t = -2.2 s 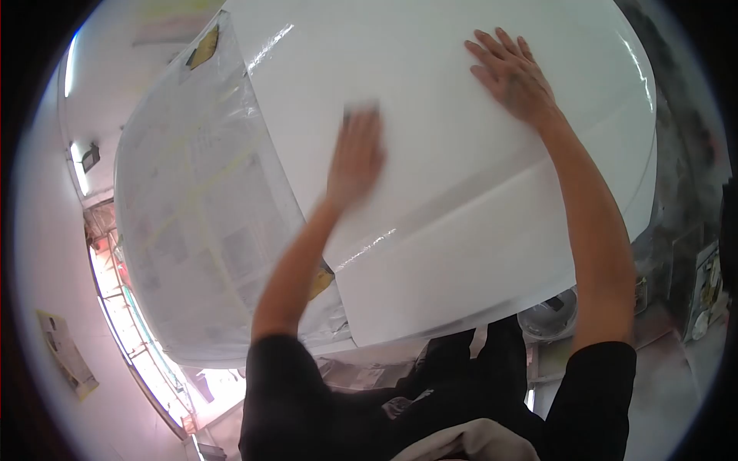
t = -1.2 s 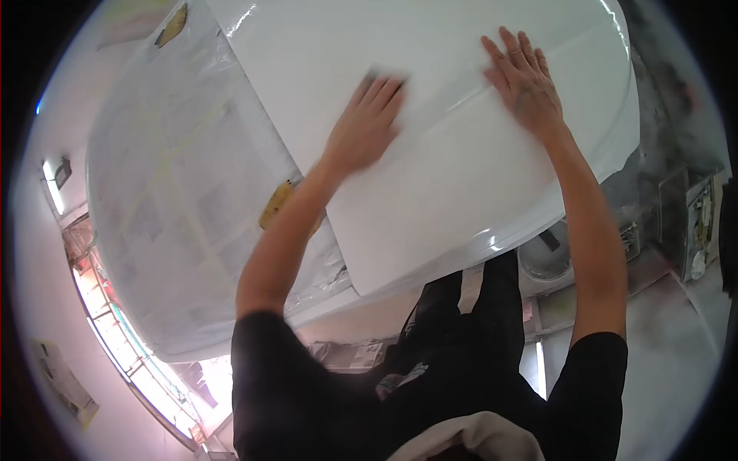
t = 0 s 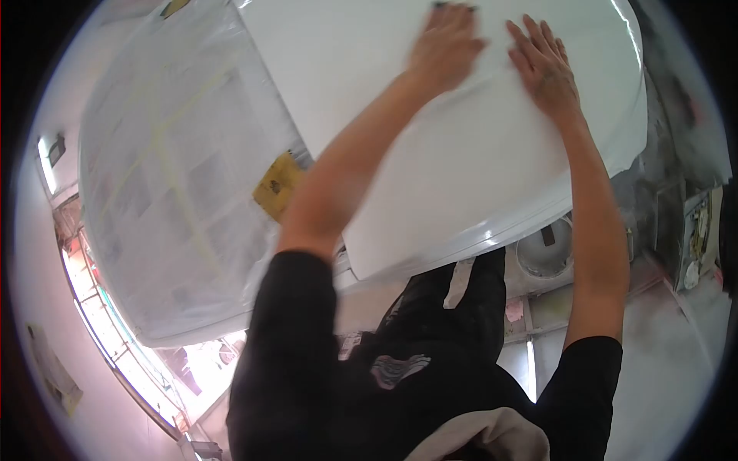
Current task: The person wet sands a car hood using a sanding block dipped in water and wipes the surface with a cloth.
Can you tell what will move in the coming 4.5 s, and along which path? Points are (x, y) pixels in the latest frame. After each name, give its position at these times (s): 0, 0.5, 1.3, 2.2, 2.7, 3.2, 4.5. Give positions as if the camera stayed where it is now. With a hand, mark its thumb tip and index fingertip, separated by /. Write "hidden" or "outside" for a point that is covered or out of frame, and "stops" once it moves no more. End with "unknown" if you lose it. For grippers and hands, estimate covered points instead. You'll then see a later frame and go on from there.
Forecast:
dark gray sandpaper: (453, 12) outside (344, 44) outside outside outside outside
left hand: (481, 49)/(478, 28) (452, 0)/outside (365, 76)/(362, 46) outside outside outside outside
right hand: (515, 51)/(511, 23) (507, 50)/(504, 23) outside outside outside outside outside

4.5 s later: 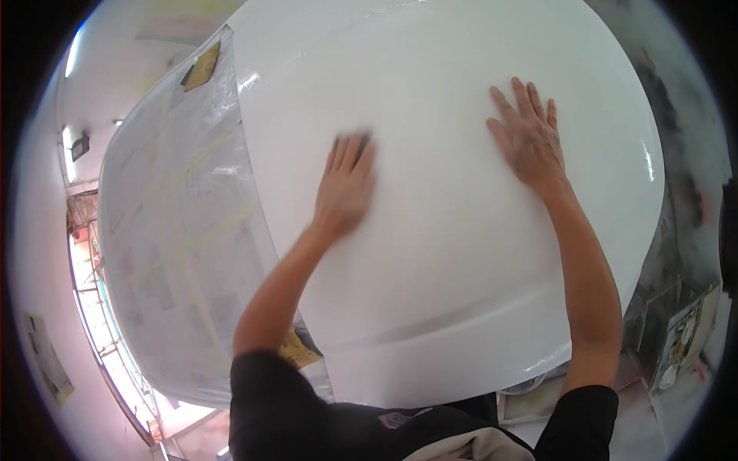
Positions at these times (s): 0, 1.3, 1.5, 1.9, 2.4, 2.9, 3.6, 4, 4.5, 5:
dark gray sandpaper: (353, 142) (267, 70) (277, 117) (265, 77) (248, 87) (235, 105) (258, 143) (277, 156) (309, 145) (337, 130)
left hand: (370, 172)/(370, 144) (282, 68)/(278, 64) (297, 133)/(289, 111) (283, 78)/(275, 69) (263, 84)/(259, 78) (249, 102)/(242, 96) (270, 149)/(263, 129) (296, 177)/(291, 151) (325, 171)/(327, 142) (352, 160)/(356, 129)

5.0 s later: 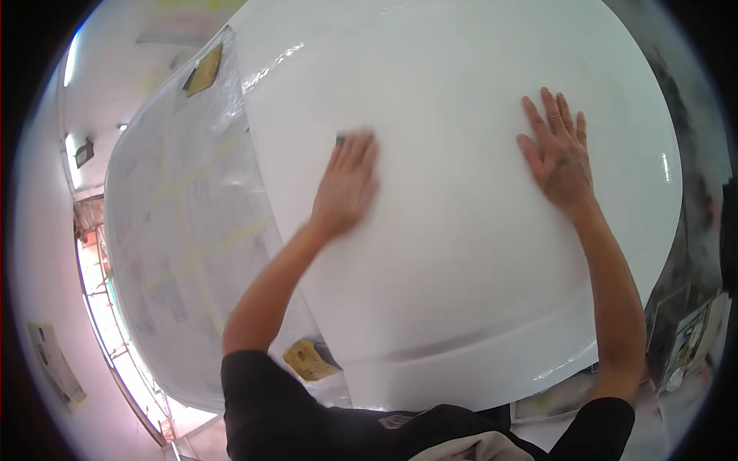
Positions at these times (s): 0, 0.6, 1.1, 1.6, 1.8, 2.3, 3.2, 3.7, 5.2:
dark gray sandpaper: (354, 142) (379, 91) (425, 66) (414, 130) (378, 24) (315, 45) (292, 153) (302, 181) (366, 415)
left hand: (371, 174)/(374, 141) (387, 120)/(396, 92) (436, 94)/(441, 70) (416, 160)/(426, 130) (401, 31)/(396, 19) (339, 45)/(335, 39) (308, 178)/(303, 153) (326, 203)/(318, 177) (360, 429)/(364, 409)

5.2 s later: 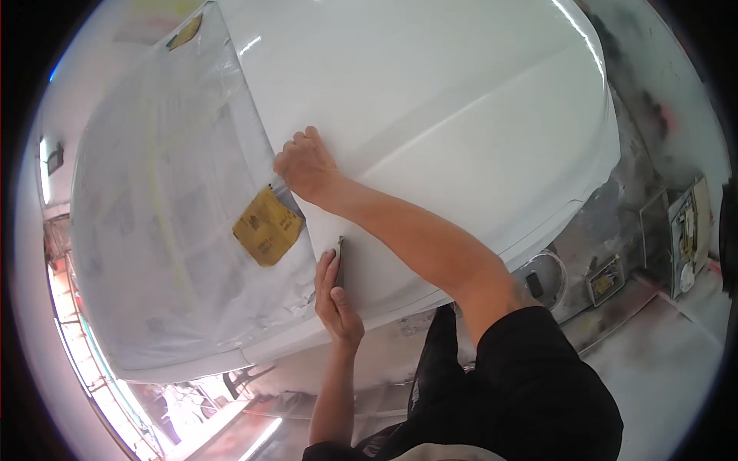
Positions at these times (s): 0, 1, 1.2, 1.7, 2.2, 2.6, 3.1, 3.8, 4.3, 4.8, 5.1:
dark gray sandpaper: (340, 263) (343, 298) (326, 282) (346, 287) (520, 343) (538, 289) (541, 277) hidden hidden (578, 285) (565, 288)
yellow-green cloth: hidden hidden hidden hidden hidden hidden hidden hidden (546, 314) (553, 305) (549, 295)
left hand: (334, 288)/(336, 260) (322, 304)/(329, 274) (317, 304)/(327, 276) (334, 308)/(334, 275) (511, 350)/(520, 340) (516, 361)/(508, 350) (507, 370)/(501, 363) (479, 349)/(477, 344) (537, 309)/(536, 298) (556, 306)/(557, 295) (548, 302)/(546, 289)
right hand: (289, 169)/(292, 174) (320, 217)/(300, 200) (391, 215)/(374, 195) (384, 240)/(372, 217) (532, 341)/(519, 323) (541, 290)/(539, 278) (542, 282)/(542, 268) (518, 279)/(518, 276) (555, 320)/(550, 310) (585, 288)/(578, 276) (562, 296)/(557, 287)

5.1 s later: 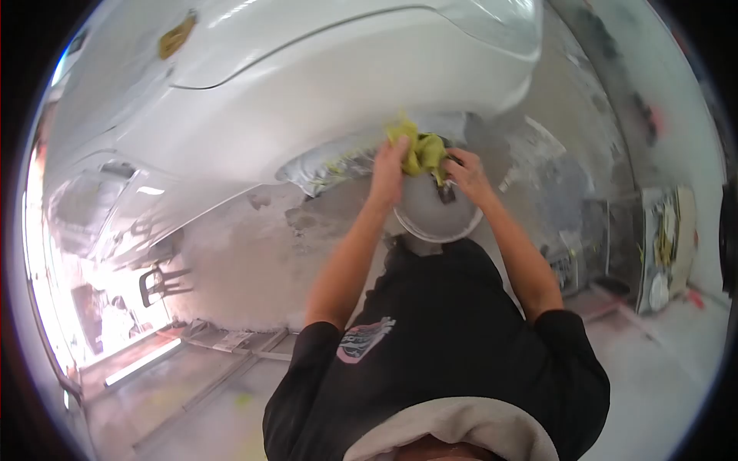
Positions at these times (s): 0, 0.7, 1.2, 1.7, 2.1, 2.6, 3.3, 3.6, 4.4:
dark gray sandpaper: (452, 159) (301, 17) (306, 9) (301, 9) (302, 11) (304, 9) outside outside outside
yellow-green cloth: (420, 151) (179, 85) (110, 139) (72, 161) (139, 144) (135, 152) (196, 37) outside outside
left hand: (408, 145)/(412, 137) (206, 67)/(189, 60) (118, 125)/(112, 122) (72, 147)/(67, 148) (150, 134)/(134, 132) (149, 134)/(132, 136) (219, 15)/(211, 18) outside outside
right hand: (445, 166)/(442, 157) (312, 35)/(299, 22) (310, 21)/(301, 4) (305, 19)/(297, 3) (305, 22)/(298, 5) (308, 23)/(297, 6) (347, 6)/outside (350, 5)/outside (364, 6)/outside

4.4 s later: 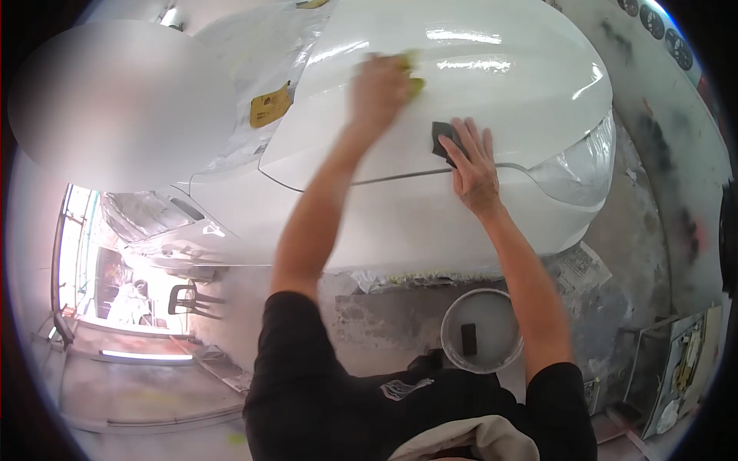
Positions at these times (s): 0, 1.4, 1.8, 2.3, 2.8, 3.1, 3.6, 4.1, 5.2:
dark gray sandpaper: (446, 142) (553, 371) (557, 353) (554, 390) (576, 409) (605, 369) (638, 334) (636, 343) (633, 343)
yellow-green cloth: (398, 76) (296, 189) (454, 181) (409, 151) (310, 117) (471, 75) (604, 89) (601, 108) (475, 355)
left hand: (412, 81)/(408, 69) (291, 184)/(275, 164) (472, 179)/(470, 157) (412, 132)/(407, 113) (326, 97)/(303, 99) (490, 66)/(469, 56) (615, 92)/(614, 79) (610, 124)/(607, 116) (480, 341)/(472, 333)
right hand: (460, 161)/(445, 138) (558, 370)/(560, 363) (563, 354)/(561, 345) (560, 389)/(560, 380) (577, 408)/(576, 400) (610, 366)/(607, 360) (643, 335)/(641, 328) (641, 338)/(638, 333) (638, 341)/(636, 328)

